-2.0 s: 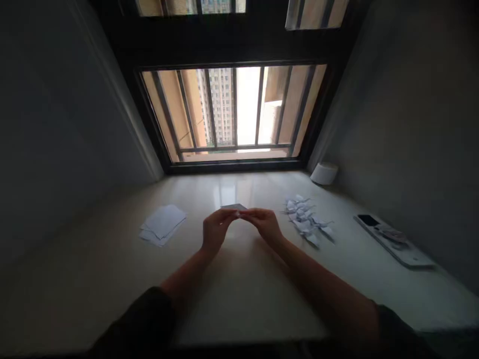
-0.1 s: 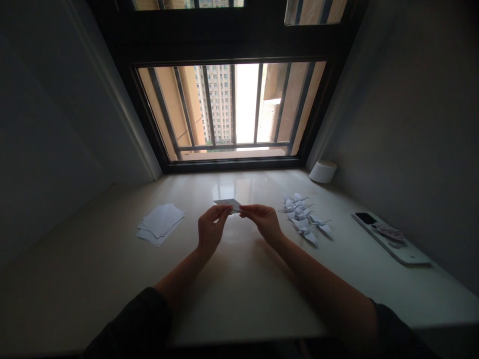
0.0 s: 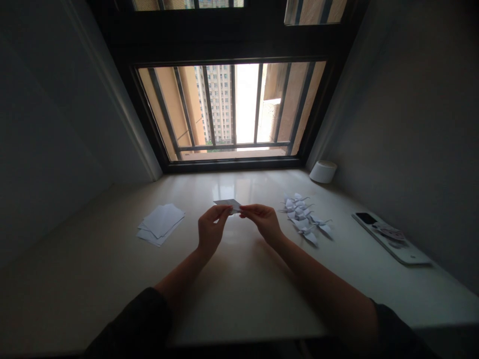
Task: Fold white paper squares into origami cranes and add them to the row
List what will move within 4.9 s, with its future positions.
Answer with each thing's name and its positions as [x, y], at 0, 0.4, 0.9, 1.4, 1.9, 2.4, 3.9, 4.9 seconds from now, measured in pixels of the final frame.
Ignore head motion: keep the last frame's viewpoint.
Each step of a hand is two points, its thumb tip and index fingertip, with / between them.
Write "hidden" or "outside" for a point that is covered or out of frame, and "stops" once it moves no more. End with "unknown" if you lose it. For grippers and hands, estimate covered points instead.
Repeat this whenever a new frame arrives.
left hand: [231, 211]/[230, 208] [230, 211]/[231, 207] [231, 212]/[230, 208] [232, 213]/[232, 209] [235, 215]/[223, 207] [233, 210]/[221, 194] [229, 209]/[221, 202] [238, 216]/[237, 206]

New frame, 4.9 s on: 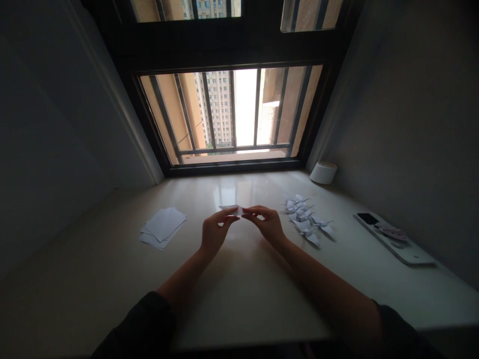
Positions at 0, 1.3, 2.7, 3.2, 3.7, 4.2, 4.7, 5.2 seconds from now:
left hand: [239, 218]/[239, 209] [236, 217]/[236, 213] [235, 215]/[233, 211] [233, 213]/[224, 217] [231, 211]/[219, 217] [233, 213]/[222, 214] [238, 217]/[238, 215] [232, 212]/[234, 214]

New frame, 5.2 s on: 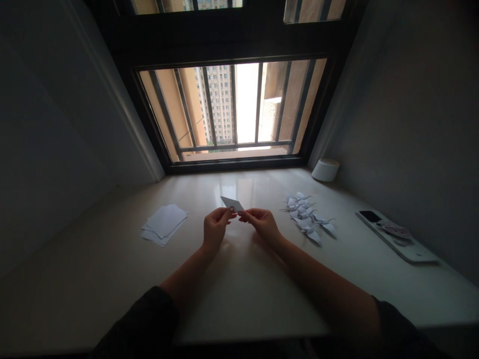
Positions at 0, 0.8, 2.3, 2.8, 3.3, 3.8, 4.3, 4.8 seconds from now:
partly folded white paper crane: [234, 204] [236, 216] [240, 211] [243, 209] [244, 207] stops
right hand: [241, 214]/[240, 215] [243, 215]/[243, 209] [243, 215]/[242, 207] [244, 213]/[243, 211] [244, 213]/[244, 210] [245, 213]/[243, 209] [246, 211]/[244, 207] [247, 210]/[247, 207]

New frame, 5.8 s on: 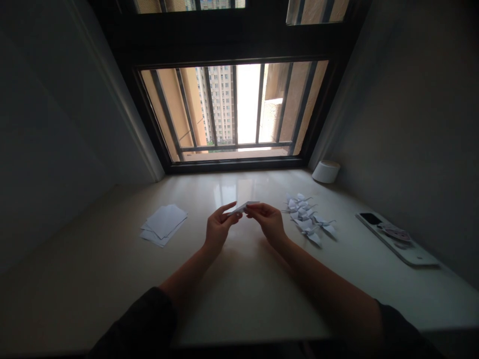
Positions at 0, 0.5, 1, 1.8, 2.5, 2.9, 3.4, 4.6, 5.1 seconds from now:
left hand: [240, 214]/[236, 203] [240, 214]/[239, 201] [243, 218]/[243, 206] [248, 223]/[249, 223] [252, 229]/[251, 224] [238, 213]/[241, 212] [237, 212]/[235, 214] [242, 218]/[239, 207] [241, 217]/[239, 206]
right hand: [248, 210]/[248, 207] [252, 208]/[255, 207] [254, 205]/[259, 203] [245, 214]/[243, 219] [247, 212]/[245, 217] [243, 219]/[242, 219] [240, 221]/[241, 212] [246, 215]/[242, 211] [247, 217]/[240, 213]

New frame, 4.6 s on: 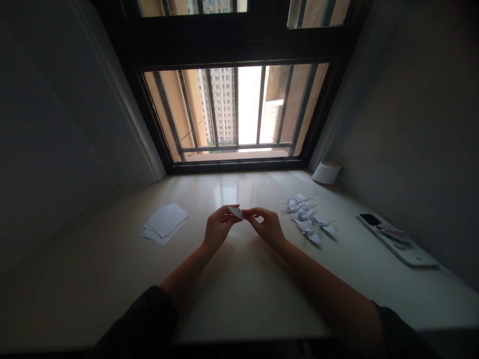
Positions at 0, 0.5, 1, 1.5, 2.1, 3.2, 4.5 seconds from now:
partly folded white paper crane: [237, 212] [236, 212] [236, 212] [237, 214] [234, 213] [248, 213] [242, 220]
left hand: [243, 218]/[240, 207] [242, 217]/[240, 206] [242, 217]/[239, 207] [244, 219]/[241, 208] [241, 216]/[240, 208] [243, 218]/[243, 216] [242, 217]/[244, 217]
right hand: [246, 215]/[242, 211] [247, 217]/[241, 213] [247, 217]/[243, 216] [245, 216]/[245, 217] [242, 217]/[243, 218] [245, 218]/[246, 217] [244, 216]/[245, 221]

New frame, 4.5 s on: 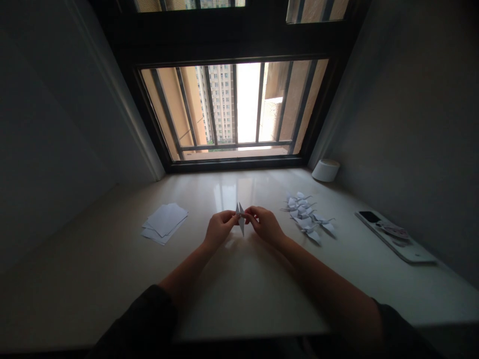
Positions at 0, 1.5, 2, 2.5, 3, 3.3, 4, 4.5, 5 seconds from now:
partly folded white paper crane: [241, 218] [242, 223] [247, 227] [246, 225] [236, 214] [235, 215] stops
left hand: [241, 215]/[243, 216] [245, 220]/[247, 221] [252, 229]/[253, 230] [249, 223]/[251, 225] [234, 208]/[236, 212] stops
right hand: [244, 215]/[244, 219] [242, 216]/[241, 217] [247, 210]/[245, 211] [245, 212]/[244, 216] [242, 217]/[239, 214] [241, 221]/[240, 211] [240, 225]/[236, 216] [239, 226]/[236, 217] [237, 235]/[237, 217]

